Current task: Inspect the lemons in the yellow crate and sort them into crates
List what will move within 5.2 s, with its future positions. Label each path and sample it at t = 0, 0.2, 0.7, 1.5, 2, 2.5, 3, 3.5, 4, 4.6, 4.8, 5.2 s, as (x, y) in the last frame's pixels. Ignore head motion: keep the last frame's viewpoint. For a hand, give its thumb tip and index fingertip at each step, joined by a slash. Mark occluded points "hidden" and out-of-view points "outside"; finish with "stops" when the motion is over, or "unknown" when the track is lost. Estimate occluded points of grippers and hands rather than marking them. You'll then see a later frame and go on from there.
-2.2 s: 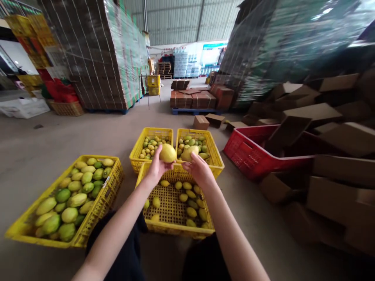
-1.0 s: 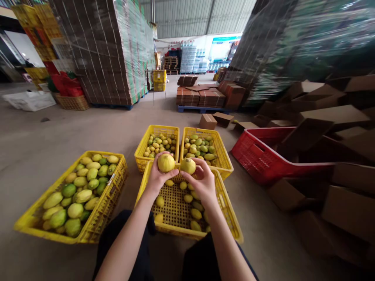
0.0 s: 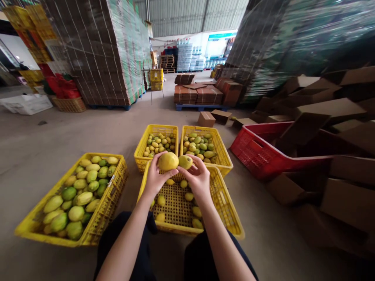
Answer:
large yellow lemon: (168, 162) (168, 165) (169, 168) (169, 170) (170, 169) (174, 169) (174, 169) (173, 165) (188, 163) (185, 166) (194, 162) (189, 162)
small yellow-green lemon: (185, 162) (185, 163) (186, 164) (184, 170) (184, 171) (186, 171) (186, 171) (181, 174) (181, 173) (174, 168) (174, 166) (173, 163)
left hand: (177, 170)/(167, 154) (178, 176)/(169, 157) (179, 175)/(170, 157) (167, 157)/(172, 166) (164, 158)/(173, 166) (168, 160)/(178, 170) (170, 158)/(176, 168) (173, 162)/(172, 154) (179, 169)/(175, 161) (182, 176)/(175, 161) unknown
right hand: (178, 168)/(185, 157) (179, 169)/(185, 156) (182, 169)/(186, 155) (185, 161)/(181, 159) (185, 162)/(180, 161) (186, 164)/(181, 161) (185, 164)/(181, 161) (181, 163)/(177, 162) (190, 159)/(180, 162) (183, 165)/(179, 162) (187, 164)/(189, 157) (182, 168)/(188, 153)

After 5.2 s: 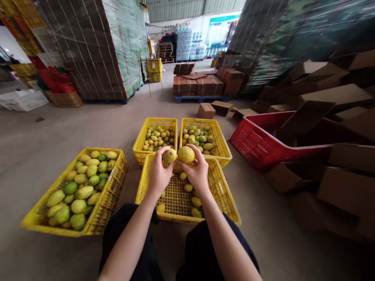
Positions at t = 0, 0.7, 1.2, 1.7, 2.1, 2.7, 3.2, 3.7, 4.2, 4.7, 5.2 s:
large yellow lemon: (186, 155) (188, 154) (183, 160) (185, 161) (185, 165) (185, 165) (191, 167) (190, 166) (189, 167) (187, 168) (186, 169)
small yellow-green lemon: (170, 155) (163, 160) (165, 160) (165, 161) (162, 160) (159, 160) (162, 162) (156, 163) (158, 165) stops
left hand: (174, 160)/(170, 149) (169, 153)/(165, 148) (161, 155)/(170, 157) (161, 153)/(170, 155) (158, 150)/(164, 155) (158, 152)/(164, 153) (160, 152)/(165, 154) (153, 155)/(156, 156) (154, 156)/(155, 156) (156, 155)/(159, 156) (156, 157)/(160, 155)
right hand: (179, 160)/(186, 145) (181, 156)/(183, 152) (185, 151)/(177, 161) (187, 152)/(185, 155) (190, 153)/(185, 156) (188, 155)/(184, 157) (193, 162)/(189, 159) (195, 162)/(190, 160) unknown

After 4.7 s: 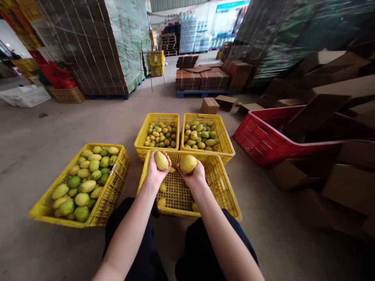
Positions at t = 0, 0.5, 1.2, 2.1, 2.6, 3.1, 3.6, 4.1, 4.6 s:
left hand: (157, 151)/(160, 151) (157, 152)/(160, 151) (157, 153)/(160, 153) (156, 154)/(161, 154) (157, 152)/(160, 153) (159, 152)/(162, 153) (162, 155)/(167, 154) (163, 153)/(168, 154) (165, 153)/(170, 154)
right hand: (193, 158)/(190, 158) (192, 159)/(188, 157) (193, 161)/(189, 158) (192, 161)/(189, 159) (193, 158)/(189, 158) (190, 154)/(187, 157) (188, 154)/(182, 154) (186, 153)/(180, 154) (185, 153)/(181, 153)

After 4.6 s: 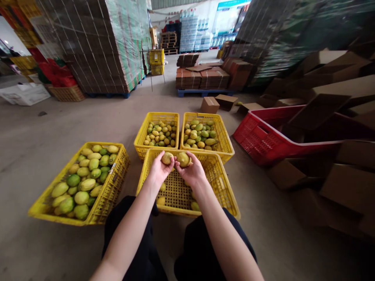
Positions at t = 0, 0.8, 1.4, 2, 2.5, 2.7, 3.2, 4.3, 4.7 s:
large yellow lemon: (183, 159) (183, 160) (193, 153) (194, 153) (191, 153) stops
small yellow-green lemon: (167, 158) (167, 152) (169, 151) (173, 154) (175, 153) (173, 150) stops
left hand: (165, 152)/(170, 153) (166, 147)/(167, 147) (179, 157)/(168, 144) (180, 158)/(171, 146) (180, 157)/(174, 145) (180, 157)/(170, 143) (169, 151)/(167, 145) (167, 149)/(168, 145) (173, 151)/(173, 146)
right hand: (185, 152)/(180, 152) (184, 152)/(181, 152) (185, 158)/(198, 143) (188, 159)/(198, 146) (187, 157)/(192, 143) (185, 158)/(198, 141) (195, 156)/(198, 144) (194, 152)/(195, 148) (190, 151)/(188, 148)

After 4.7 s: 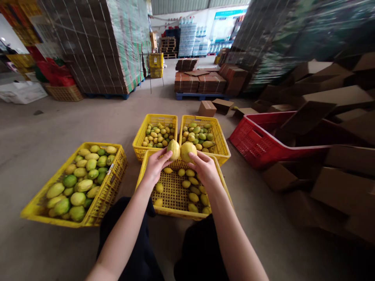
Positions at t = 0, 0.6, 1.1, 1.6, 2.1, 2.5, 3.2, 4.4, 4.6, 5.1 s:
large yellow lemon: (188, 152) (186, 154) (186, 154) (186, 152) (183, 154) (186, 155) (186, 154) (192, 159) (194, 160) (189, 160)
small yellow-green lemon: (173, 150) (171, 151) (171, 149) (171, 149) (168, 149) (170, 155) (174, 156) (162, 154) (157, 155) (165, 157)
left hand: (172, 152)/(172, 147) (170, 150)/(172, 149) (167, 147)/(170, 147) (169, 148)/(170, 148) (164, 147)/(166, 145) (170, 147)/(174, 158) (172, 148)/(177, 159) (159, 144)/(169, 150) (155, 146)/(164, 149) (161, 148)/(166, 143)
right hand: (189, 152)/(187, 149) (189, 152)/(187, 152) (185, 154)/(185, 152) (189, 153)/(188, 151) (189, 153)/(189, 151) (191, 152)/(187, 149) (190, 148)/(183, 152) (193, 152)/(187, 153) (199, 150)/(185, 152) (196, 150)/(192, 148)

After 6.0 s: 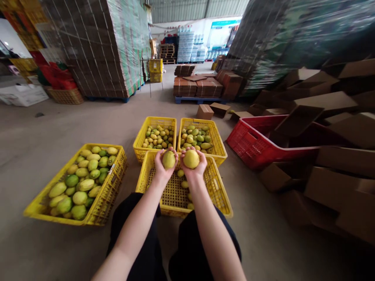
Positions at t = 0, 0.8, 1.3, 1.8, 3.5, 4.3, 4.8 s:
large yellow lemon: (191, 159) (217, 166) (186, 198) (207, 147) stops
greenish lemon: (159, 188) (159, 188) (159, 188) (159, 188) hidden (226, 156) (235, 152)
left hand: (166, 149)/(171, 150) (152, 150)/(155, 151) (155, 158)/(158, 158) (153, 156)/(157, 156) (158, 156)/(162, 158) (170, 190)/(169, 191) unknown
right hand: (197, 151)/(195, 148) (230, 162)/(228, 156) (187, 191)/(185, 191) (210, 153)/(207, 156) unknown

